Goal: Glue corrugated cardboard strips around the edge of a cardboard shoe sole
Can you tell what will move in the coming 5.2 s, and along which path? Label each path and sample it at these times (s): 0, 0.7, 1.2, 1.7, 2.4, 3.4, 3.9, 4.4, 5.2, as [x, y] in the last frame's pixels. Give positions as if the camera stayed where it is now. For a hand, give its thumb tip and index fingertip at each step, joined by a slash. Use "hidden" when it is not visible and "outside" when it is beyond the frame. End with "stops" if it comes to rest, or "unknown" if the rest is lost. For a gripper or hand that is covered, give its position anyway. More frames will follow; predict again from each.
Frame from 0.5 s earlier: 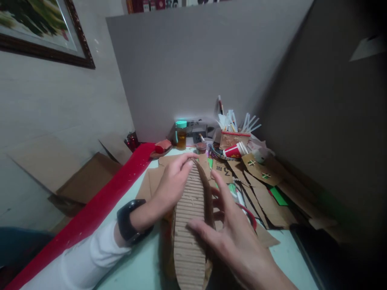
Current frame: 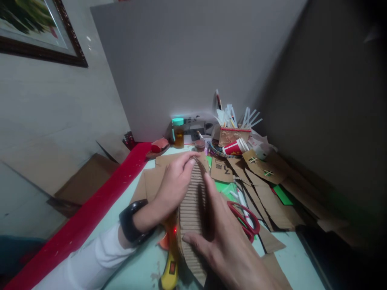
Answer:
corrugated cardboard shoe sole: [193, 219] [188, 228] [192, 244] [182, 254] [178, 245] [183, 236] [185, 236] [186, 236] [178, 250]
left hand: [194, 159]/[204, 155] [198, 190]/[204, 178] [202, 209]/[206, 193] [195, 198]/[201, 189] [190, 194]/[197, 184] [192, 196]/[194, 176] [197, 200]/[198, 180] [194, 193]/[203, 177] [185, 182]/[189, 189]
right hand: [191, 229]/[206, 176] [214, 210]/[209, 183] [221, 205]/[208, 187] [201, 193]/[199, 186] [197, 188]/[195, 184] [199, 191]/[197, 196] [201, 187]/[198, 188] [198, 187]/[200, 176] [195, 211]/[185, 201]

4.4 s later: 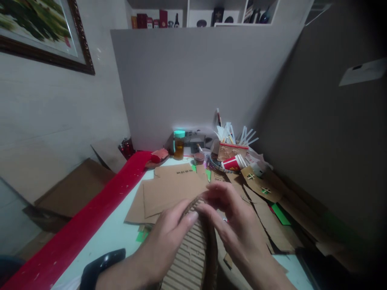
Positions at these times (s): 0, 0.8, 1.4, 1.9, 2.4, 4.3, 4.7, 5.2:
corrugated cardboard shoe sole: [192, 258] [181, 274] [174, 256] [179, 261] [176, 254] [177, 244] [176, 245] [177, 258]
left hand: [200, 209]/[207, 193] [189, 197]/[193, 204] [181, 191]/[183, 200] [190, 199]/[187, 209] [188, 197]/[187, 202] [185, 193]/[187, 196] [183, 191]/[185, 197] [189, 194]/[191, 201]
right hand: [204, 203]/[206, 192] [202, 229]/[193, 218] outside/[169, 284] unknown

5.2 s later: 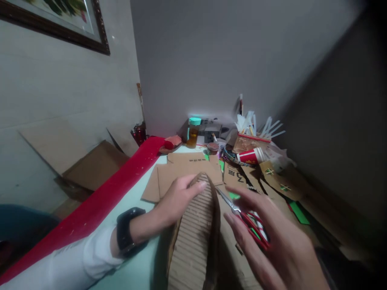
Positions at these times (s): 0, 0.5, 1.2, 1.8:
corrugated cardboard shoe sole: [194, 238] [214, 242] [221, 250] [212, 254]
left hand: [208, 181]/[208, 188] [226, 208]/[225, 197] [220, 211]/[229, 191] [206, 230]/[227, 203]
right hand: [228, 216]/[225, 191] [224, 205]/[222, 189] [243, 205]/[241, 195] [235, 226]/[232, 232]

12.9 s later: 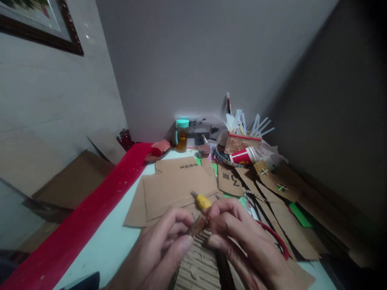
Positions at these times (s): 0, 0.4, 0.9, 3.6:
corrugated cardboard shoe sole: [198, 266] [202, 272] [206, 278] [196, 253]
left hand: [195, 230]/[200, 233] [190, 241]/[206, 230] [187, 246]/[209, 236] [158, 192]/[160, 187]
right hand: [213, 233]/[211, 243] [215, 232]/[217, 243] [216, 241]/[218, 251] [202, 245]/[200, 226]

